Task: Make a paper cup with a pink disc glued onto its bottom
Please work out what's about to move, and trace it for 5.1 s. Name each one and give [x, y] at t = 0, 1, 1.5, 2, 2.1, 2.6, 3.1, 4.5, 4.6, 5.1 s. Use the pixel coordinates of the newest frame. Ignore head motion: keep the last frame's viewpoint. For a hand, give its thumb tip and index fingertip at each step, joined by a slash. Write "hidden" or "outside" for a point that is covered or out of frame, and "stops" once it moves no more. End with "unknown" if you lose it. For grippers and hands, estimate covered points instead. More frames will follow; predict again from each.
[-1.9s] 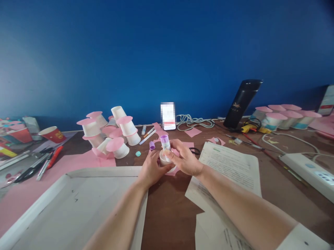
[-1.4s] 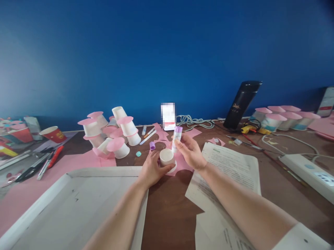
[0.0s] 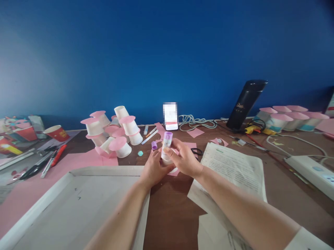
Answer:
white and purple glue stick: [166, 145] [195, 136] [194, 137] [196, 132] [195, 131] [190, 129] [185, 132] [182, 137] [182, 137] [200, 131]
purple glue stick cap: [154, 145] [154, 145] [154, 145] [154, 145] [154, 145] [154, 137] [165, 138] [168, 139] [168, 139] [189, 133]
white paper cup: [167, 160] [172, 163] stops
left hand: [172, 163]/[168, 153] [178, 169]/[170, 156] [178, 169]/[170, 156] [157, 148]/[156, 144] [153, 142]/[152, 143] [158, 135]/[156, 138] [166, 137]/[165, 137] [170, 141]/[170, 141] [170, 141]/[171, 141] [163, 137]/[167, 135]
right hand: [164, 148]/[161, 146] [191, 134]/[193, 136] [189, 138]/[193, 138] [193, 130]/[194, 129] [193, 129]/[195, 129] [187, 129]/[186, 126] [180, 134]/[180, 131] unknown

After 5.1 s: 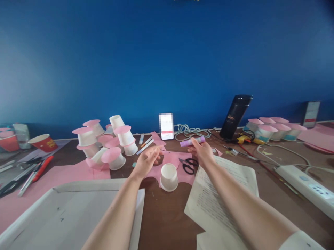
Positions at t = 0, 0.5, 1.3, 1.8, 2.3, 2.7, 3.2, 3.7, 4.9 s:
pink paper disc: [171, 160] [171, 160] [164, 152] [163, 156] [163, 162] [168, 166] [169, 169] [169, 170] [170, 171]
left hand: [159, 149]/[162, 146] [160, 151]/[163, 154] [155, 148]/[157, 153] [160, 149]/[160, 152] [155, 157]/[157, 156] [160, 160]/[159, 161] [163, 161]/[158, 169] [165, 162]/[160, 170] [165, 164]/[163, 169]
right hand: [190, 137]/[191, 141] [185, 145]/[188, 149] [175, 153]/[173, 150] [173, 152]/[169, 148] [185, 156]/[183, 159] [180, 159]/[180, 172] [180, 161]/[183, 175] [175, 169]/[185, 177] [175, 171]/[184, 178]

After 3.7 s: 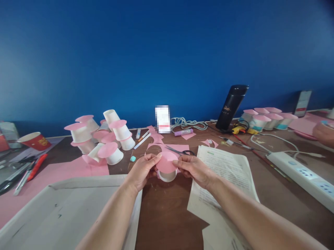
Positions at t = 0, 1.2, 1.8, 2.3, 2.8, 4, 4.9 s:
left hand: [162, 155]/[158, 162] [163, 157]/[161, 161] [162, 154]/[158, 162] [164, 153]/[160, 162] [164, 153]/[158, 162] [163, 154]/[161, 156] [163, 155]/[167, 151]
right hand: [173, 161]/[182, 168] [173, 162]/[181, 169] [174, 159]/[183, 166] [175, 155]/[182, 164] [174, 155]/[180, 163] [174, 156]/[177, 155] [175, 158]/[168, 150]

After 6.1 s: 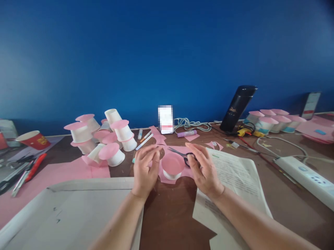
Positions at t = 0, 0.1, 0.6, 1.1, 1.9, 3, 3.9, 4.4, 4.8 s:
left hand: [158, 155]/[162, 147] [156, 156]/[160, 147] [171, 169]/[176, 165] [171, 166]/[165, 146] [171, 163]/[167, 148] [167, 160]/[163, 148] [164, 155]/[167, 147] [169, 158]/[172, 153] [168, 158]/[171, 152]
right hand: [191, 158]/[187, 144] [192, 158]/[188, 144] [184, 171]/[176, 162] [179, 164]/[183, 147] [177, 164]/[179, 149] [181, 159]/[182, 148] [183, 155]/[178, 144] [173, 164]/[170, 152] [173, 164]/[171, 151]

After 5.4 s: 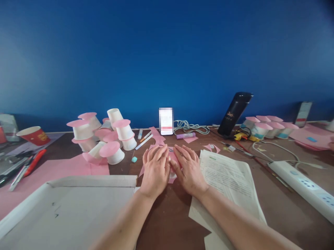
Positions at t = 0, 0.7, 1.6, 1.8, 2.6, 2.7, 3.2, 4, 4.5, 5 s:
white paper cup: [172, 173] [172, 173] [172, 173] [172, 173] [172, 169] [170, 167] [169, 164] [147, 147] [77, 110] [92, 119]
pink paper disc: [171, 160] [172, 159] [171, 160] [172, 160] [173, 161] [172, 159] [171, 158] [149, 141] [62, 103] [84, 111]
left hand: [168, 159]/[172, 148] [167, 159]/[171, 149] [169, 160]/[173, 150] [169, 160]/[173, 150] [171, 173]/[168, 157] [169, 169]/[166, 155] [167, 163]/[164, 148] [153, 150]/[140, 141] [91, 117]/[77, 118] [98, 121]/[89, 125]
right hand: [173, 161]/[172, 148] [172, 161]/[173, 147] [173, 161]/[170, 151] [173, 161]/[170, 150] [197, 147]/[192, 146] [198, 146]/[192, 147] [196, 147]/[192, 146] [190, 150]/[187, 150] [185, 155]/[183, 153] [182, 157]/[180, 154]

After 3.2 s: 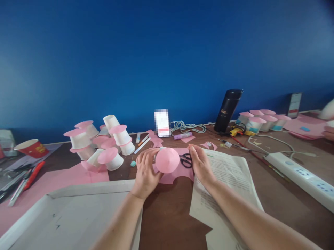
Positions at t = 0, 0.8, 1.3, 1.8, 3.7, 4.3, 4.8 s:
white paper cup: [166, 166] [144, 151] [72, 121] [88, 128] [104, 138] stops
pink paper disc: [168, 160] [145, 145] [57, 116] [80, 121] [101, 131] stops
white paper cup with pink disc: [94, 159] [94, 159] [94, 159] [94, 159] hidden [92, 154] [91, 151]
left hand: [164, 165]/[160, 151] [150, 154]/[137, 146] [87, 126]/[72, 129] [94, 129]/[86, 134] unknown
right hand: [191, 147]/[188, 146] [186, 151]/[183, 151] [182, 156]/[180, 154] [179, 158]/[177, 156] [176, 160]/[175, 162] stops

